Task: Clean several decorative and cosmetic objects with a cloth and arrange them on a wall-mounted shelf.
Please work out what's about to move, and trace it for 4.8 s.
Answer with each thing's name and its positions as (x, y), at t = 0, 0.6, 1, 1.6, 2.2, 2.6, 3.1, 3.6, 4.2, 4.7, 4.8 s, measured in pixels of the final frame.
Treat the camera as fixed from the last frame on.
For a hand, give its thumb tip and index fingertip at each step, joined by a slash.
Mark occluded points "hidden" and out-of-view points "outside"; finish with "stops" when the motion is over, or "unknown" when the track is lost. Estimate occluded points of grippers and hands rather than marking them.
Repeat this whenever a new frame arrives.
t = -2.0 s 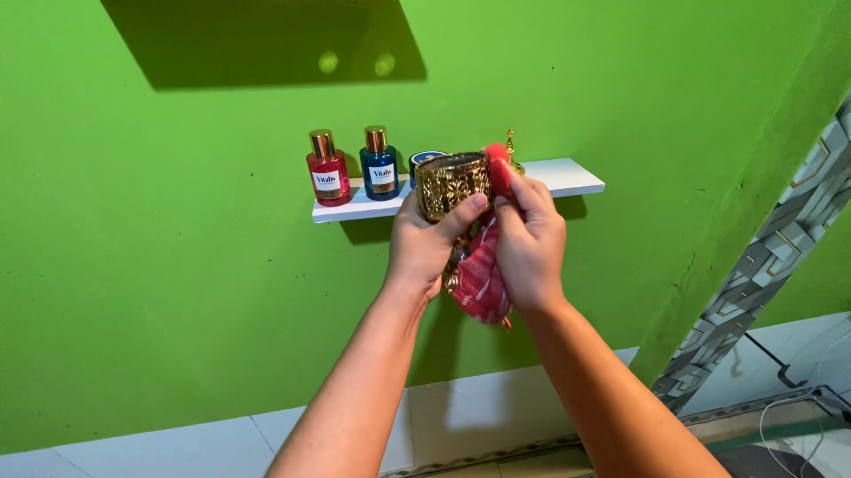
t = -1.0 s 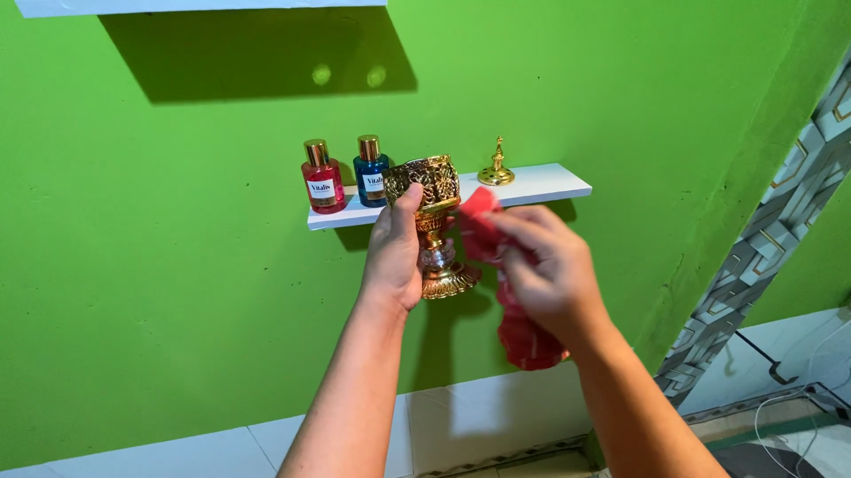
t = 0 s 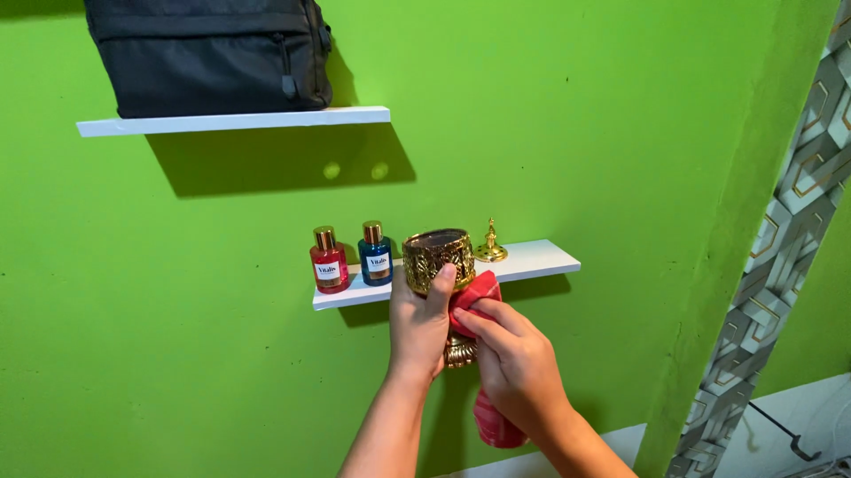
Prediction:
ornate gold goblet-shaped incense burner: (443, 284) (444, 284) (447, 284) (448, 274) (449, 297) (449, 296) (446, 303) (446, 309) (458, 329) (470, 326) (471, 325)
red checked cloth: (484, 365) (495, 383) (491, 387) (480, 376) (501, 382) (488, 401) (495, 407) (471, 370) (509, 433) (520, 430) (521, 428)
left hand: (447, 265)/(439, 254) (447, 267)/(439, 258) (449, 263)/(439, 254) (476, 276)/(440, 254) (456, 291)/(449, 272) (420, 286)/(430, 277) (413, 292)/(439, 283) (416, 299)/(428, 277) (462, 332)/(452, 305) (468, 317)/(469, 306) (465, 315)/(466, 300)
right hand: (481, 339)/(462, 314) (484, 329)/(465, 307) (489, 329)/(471, 303) (483, 321)/(471, 297) (478, 326)/(461, 317) (487, 346)/(468, 319) (495, 353)/(473, 341) (469, 389)/(452, 368) (500, 364)/(484, 352) stops

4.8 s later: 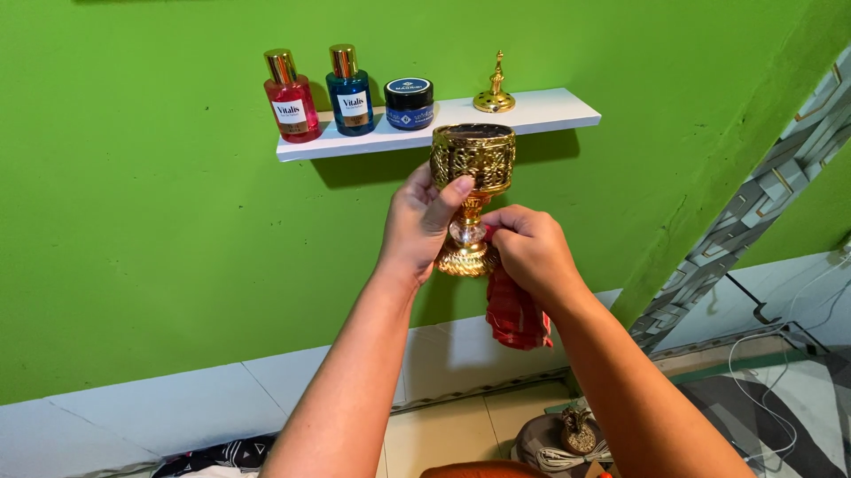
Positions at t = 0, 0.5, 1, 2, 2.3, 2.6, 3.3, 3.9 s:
ornate gold goblet-shaped incense burner: (472, 191) (446, 192) (469, 201) (411, 219) (402, 215) (413, 195) (476, 46) (482, 64)
gold lid with spire: (495, 92) (495, 92) (495, 92) (481, 107) (474, 106) (481, 110) (591, 240) (536, 302)
red checked cloth: (513, 304) (509, 238) (506, 242) (536, 161) (509, 140) (517, 149) (638, 296) (571, 340)
left hand: (465, 179)/(468, 160) (457, 179)/(437, 161) (481, 196)/(464, 168) (445, 217)/(393, 183) (436, 218)/(384, 181) (447, 192)/(400, 161) (519, 24)/(444, 12) (513, 123)/(430, 76)
right hand: (499, 233)/(482, 225) (537, 188)/(536, 146) (526, 166)/(502, 143) (491, 101)/(532, 87) (475, 88)/(493, 80) (491, 84)/(500, 96) (606, 212)/(602, 236) (545, 278)/(543, 293)

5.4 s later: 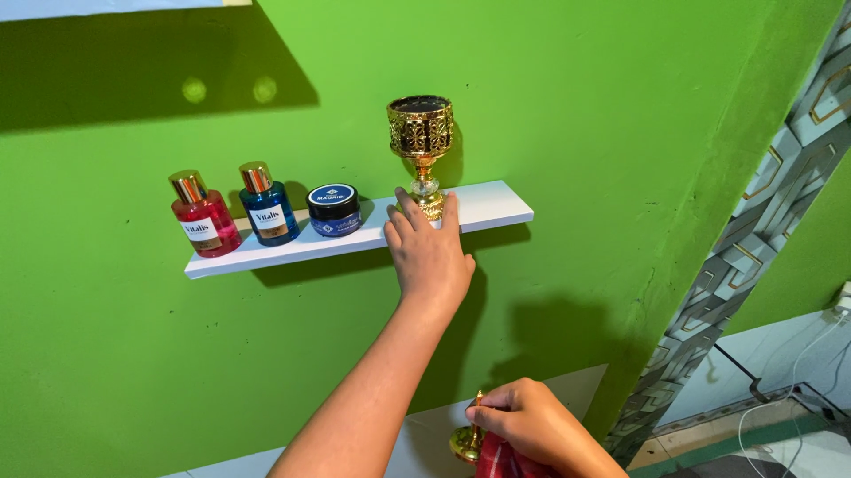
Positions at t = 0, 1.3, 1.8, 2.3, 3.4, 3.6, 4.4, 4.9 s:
ornate gold goblet-shaped incense burner: (423, 157) (379, 172) stops
gold lid with spire: (469, 437) (357, 340) (343, 334) (352, 355) (331, 354) (341, 357) (369, 333) (346, 363)
red checked cloth: (505, 461) (470, 395) (391, 341) (428, 279) (358, 391) (368, 391) (381, 394) (384, 382)
left hand: (464, 258)/(443, 193) (361, 387)/(345, 304) (355, 377)/(323, 311) (362, 394)/(331, 329) (341, 391)/(334, 327) (331, 391)/(346, 335) (320, 330)/(353, 307) (380, 378)/(384, 309)
right hand: (471, 414)/(481, 431) (473, 309)/(478, 305) (395, 360)/(400, 333) (443, 326)/(409, 289) (382, 407)/(341, 377) (393, 396)/(362, 372) (400, 367)/(386, 343) (407, 374)/(382, 349)

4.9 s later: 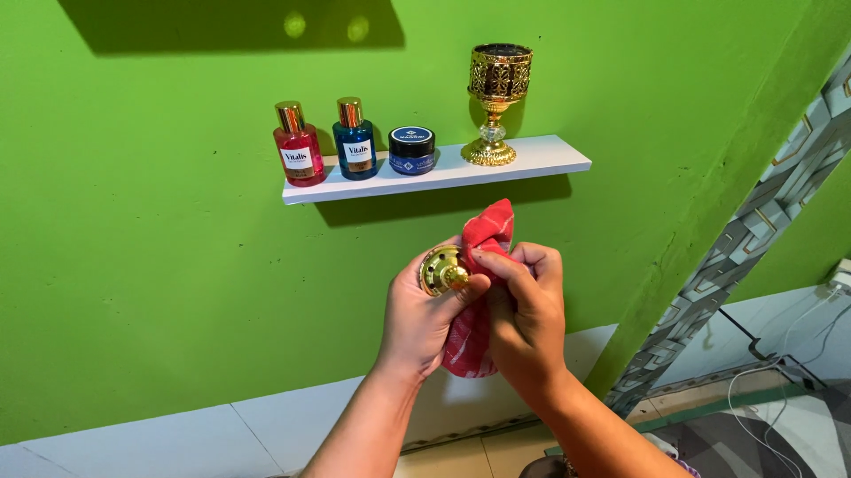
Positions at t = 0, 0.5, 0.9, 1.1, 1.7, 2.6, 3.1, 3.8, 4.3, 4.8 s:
gold lid with spire: (445, 272) (440, 290) (422, 287) (399, 268) (422, 275) (420, 278) (455, 290) (445, 250) (494, 10) (486, 44)
red checked cloth: (477, 289) (478, 280) (448, 274) (452, 331) (453, 335) (480, 337) (479, 367) (506, 349) (477, 322) (550, 206)
left hand: (484, 280)/(473, 231) (480, 306)/(458, 254) (470, 292)/(444, 249) (431, 264)/(405, 241) (402, 265)/(427, 242) (407, 276)/(417, 254) (462, 290)/(458, 267) (447, 248)/(437, 241) (500, 2)/(482, 15) (491, 36)/(473, 41)
right hand: (495, 285)/(481, 259) (492, 283)/(462, 257) (464, 294)/(435, 265) (466, 326)/(437, 297) (468, 307)/(448, 272) (493, 304)/(485, 275) (478, 306)/(481, 296) (501, 308)/(494, 294) (488, 304)/(486, 296) (492, 133)/(544, 95)

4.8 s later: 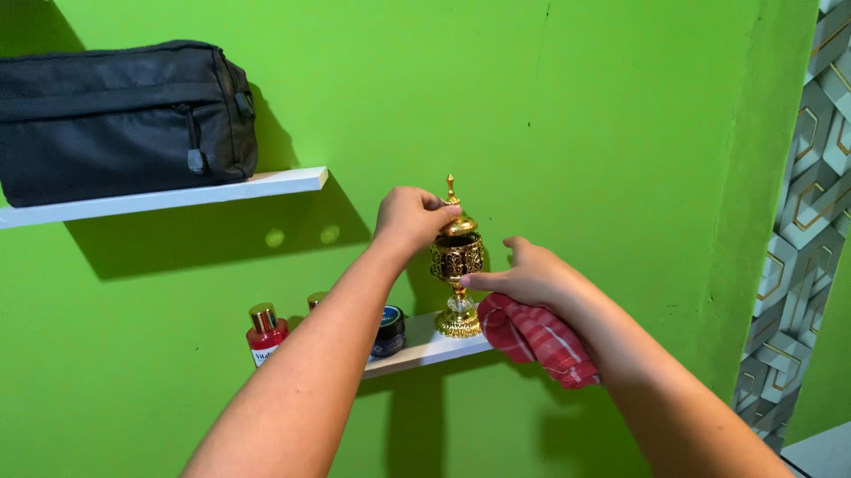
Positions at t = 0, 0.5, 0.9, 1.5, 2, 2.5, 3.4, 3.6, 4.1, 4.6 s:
red checked cloth: (535, 339) (510, 337) (508, 339) (505, 344) (508, 345) (506, 343) (510, 350) stops
left hand: (457, 212)/(445, 215) (454, 216)/(442, 221) (455, 217)/(441, 221) (464, 241)/(444, 216) (448, 229)/(442, 225) (459, 224)/(442, 228) (444, 221)/(436, 221) (451, 218)/(447, 212) (451, 226)/(440, 222) (459, 232)/(443, 223)
right hand: (469, 283)/(512, 243) (454, 275)/(482, 245) (454, 277)/(482, 248) (450, 280)/(478, 251) (453, 278)/(482, 249) stops

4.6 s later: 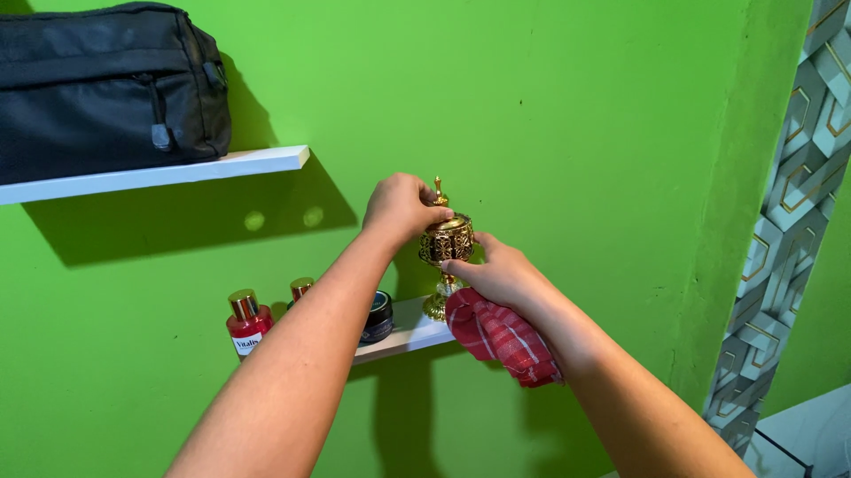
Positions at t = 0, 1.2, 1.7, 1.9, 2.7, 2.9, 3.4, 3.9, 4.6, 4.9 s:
gold lid with spire: (443, 212) (457, 223) (457, 223) (457, 223) hidden hidden hidden hidden hidden hidden
red checked cloth: (500, 336) (528, 471) outside outside outside outside outside outside outside outside
left hand: (448, 216)/(430, 206) (421, 465)/(420, 473) outside outside outside outside outside outside outside outside
right hand: (446, 266)/(474, 237) (495, 374)/(508, 353) outside outside outside outside outside outside outside outside

